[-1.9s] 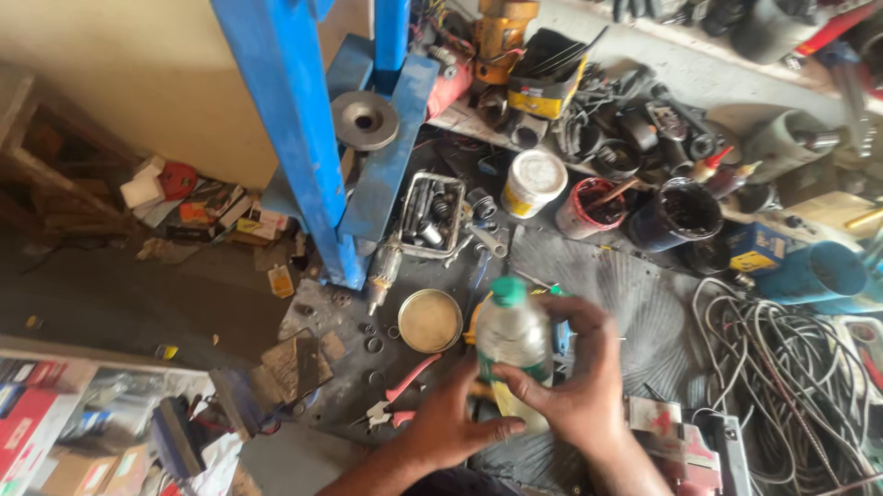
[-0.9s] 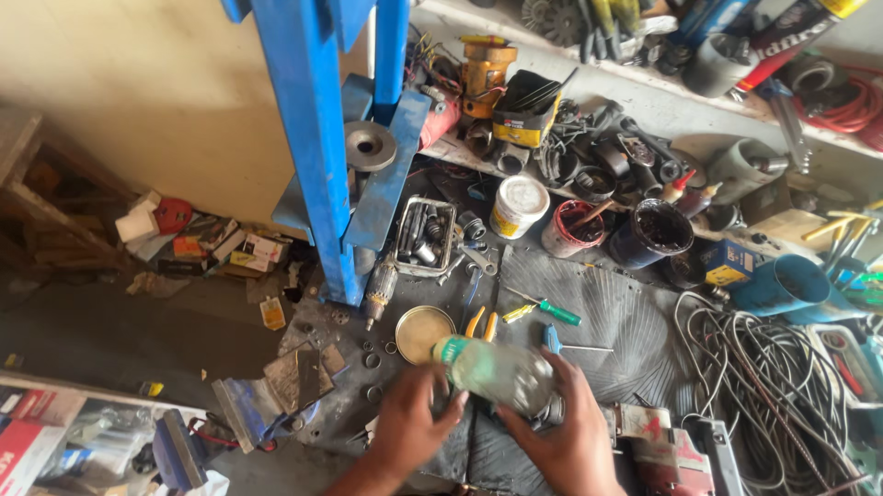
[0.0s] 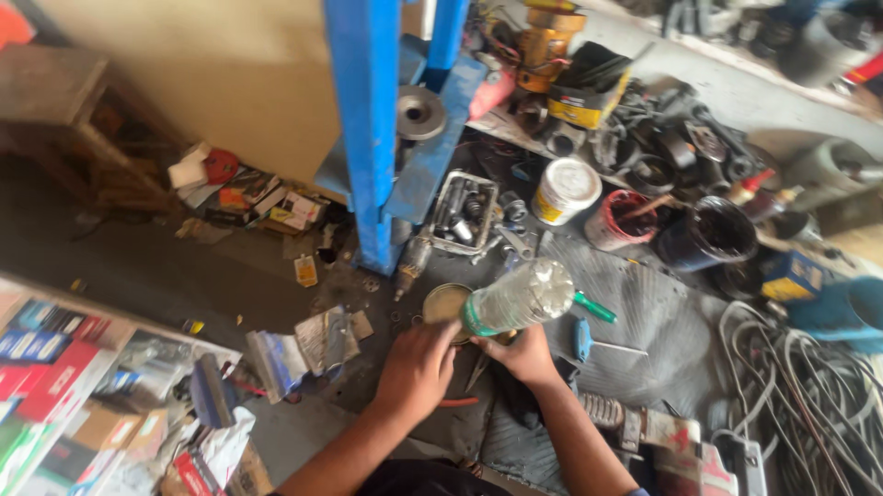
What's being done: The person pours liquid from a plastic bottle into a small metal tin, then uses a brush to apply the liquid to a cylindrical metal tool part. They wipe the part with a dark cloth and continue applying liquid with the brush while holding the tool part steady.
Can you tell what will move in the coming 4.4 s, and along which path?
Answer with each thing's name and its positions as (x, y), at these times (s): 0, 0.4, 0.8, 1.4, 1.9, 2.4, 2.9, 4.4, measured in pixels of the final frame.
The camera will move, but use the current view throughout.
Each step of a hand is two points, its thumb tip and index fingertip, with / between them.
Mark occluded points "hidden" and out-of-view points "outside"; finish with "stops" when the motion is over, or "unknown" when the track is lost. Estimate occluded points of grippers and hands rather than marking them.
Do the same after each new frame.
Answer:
clear plastic bottle with green cap: (516, 300) (533, 304) (545, 297) (555, 291) stops
left hand: (452, 352)/(456, 321) (439, 390)/(446, 370) stops
right hand: (475, 342)/(487, 309) (478, 332)/(494, 304) (487, 325)/(510, 299) (495, 317)/(513, 299) (500, 311)/(521, 295) stops

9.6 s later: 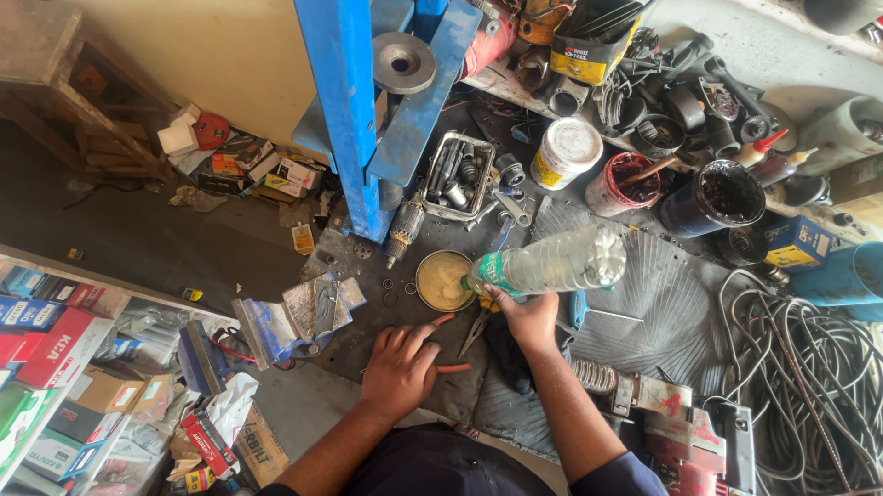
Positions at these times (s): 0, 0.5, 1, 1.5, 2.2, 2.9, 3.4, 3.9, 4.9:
clear plastic bottle with green cap: (546, 265) (499, 320) (454, 334) (508, 80) (477, 84) (464, 93) stops
dark cloth: (505, 354) (505, 354) (505, 354) (505, 354) (505, 354) (514, 358) (529, 371) (552, 408) (574, 392)
left hand: (434, 359)/(436, 347) (428, 357)/(434, 340) (456, 335)/(455, 302) (533, 119)/(489, 30) (508, 103)/(470, 29) (488, 348)/(493, 317) (510, 390)/(517, 345) (568, 408)/(569, 395) (583, 481)/(594, 419)
right hand: (487, 287)/(502, 272) (477, 297)/(493, 267) (482, 296)/(495, 279) (497, 277)/(530, 263) (486, 288)/(516, 271) (543, 326)/(562, 306) (561, 372)/(572, 360) (542, 438)/(599, 405) (582, 376)/(582, 373)

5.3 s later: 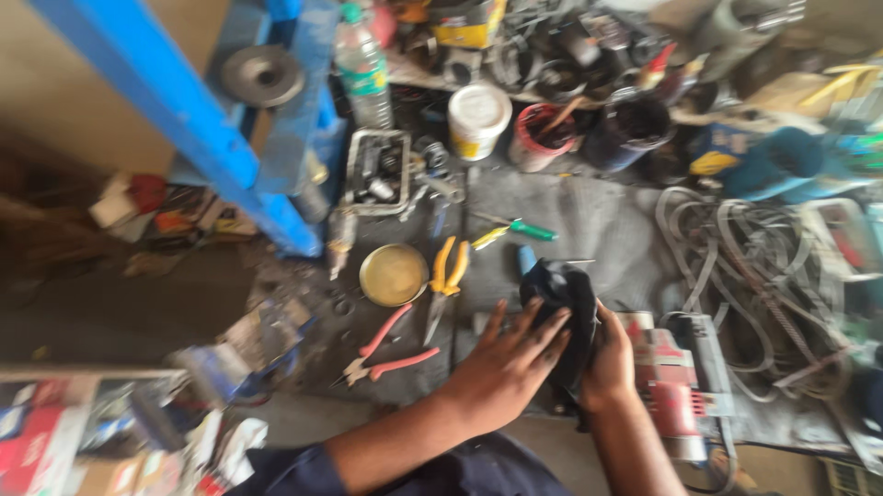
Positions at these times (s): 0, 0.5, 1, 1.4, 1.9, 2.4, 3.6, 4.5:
dark cloth: (563, 317) (531, 325) (553, 352) (520, 359) (497, 299) (568, 358) (560, 351) (600, 285)
left hand: (534, 375)/(561, 337) (539, 395)/(536, 369) (554, 401)/(557, 342) (539, 335)/(519, 334) (515, 299)/(496, 282) (582, 357)/(579, 356) (538, 375)/(562, 356) (390, 380)/(388, 329)
right hand: (599, 306)/(563, 296) (550, 316)/(541, 315) (596, 323)/(542, 317) (607, 369)/(498, 342) (594, 328)/(540, 316) (603, 345)/(653, 302) (563, 338)/(574, 314) (531, 287)/(541, 270)

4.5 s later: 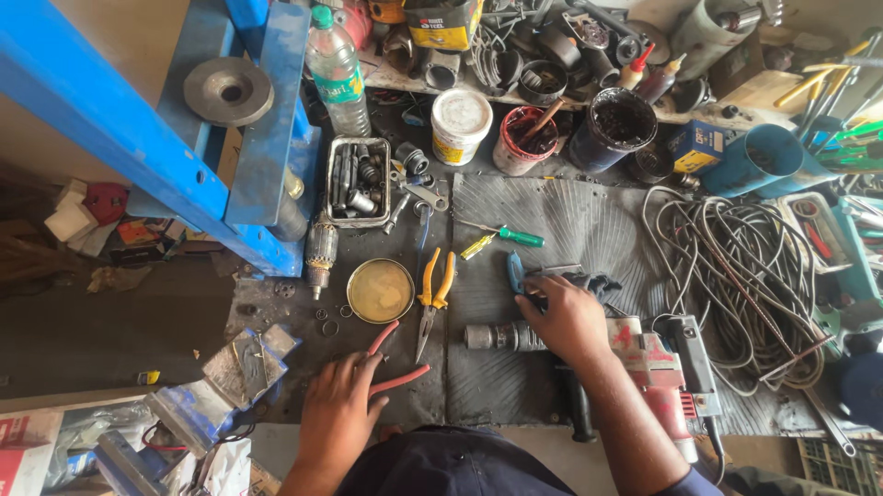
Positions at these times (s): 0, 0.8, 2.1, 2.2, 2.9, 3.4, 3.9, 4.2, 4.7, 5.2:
red-handled cutting pliers: (382, 369) (431, 348) (564, 349) (557, 340) (494, 293) stops
green-handled screwdriver: (506, 233) (506, 233) (518, 239) (522, 241) (517, 236) stops
small yellow tester screwdriver: (477, 245) (477, 245) (501, 255) stops
left hand: (381, 402)/(376, 349) (442, 376)/(430, 301) (519, 245)/(519, 227) (516, 259)/(515, 240) (434, 362)/(437, 350) (442, 377)/(450, 366) (461, 365)/(462, 353) (466, 364)/(469, 350) (472, 374)/(475, 360) (480, 379)/(486, 367)
right hand: (521, 298)/(529, 281) (640, 354)/(647, 340) (562, 368)/(549, 349) (553, 363)/(548, 317) (524, 462)/(514, 422) (821, 464)/(763, 478) outside outside (729, 401)/(739, 348) (641, 399)/(684, 359)

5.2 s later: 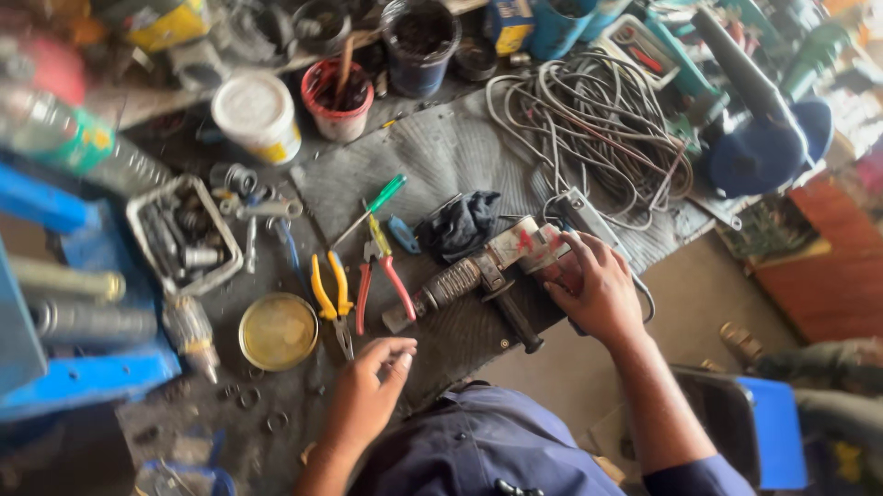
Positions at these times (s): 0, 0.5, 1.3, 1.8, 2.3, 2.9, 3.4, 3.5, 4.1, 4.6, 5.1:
left hand: (406, 358)/(408, 343) (473, 324)/(471, 312) (490, 326)/(484, 311) (471, 315)/(467, 299) (528, 207)/(527, 193) (472, 167)/(463, 163) (515, 285)/(519, 269) (518, 296)/(524, 284) (504, 305)/(509, 294) (514, 328)/(515, 320) (550, 352)/(549, 344)
right hand: (552, 288)/(567, 236) (685, 264)/(654, 290) (673, 213)/(705, 166) (640, 260)/(667, 231) (596, 255)/(625, 230) (602, 276)/(627, 237) (627, 288)/(635, 267) (635, 284)/(647, 264) (561, 289)/(570, 245) (565, 288)/(569, 251) (570, 306)/(577, 256)

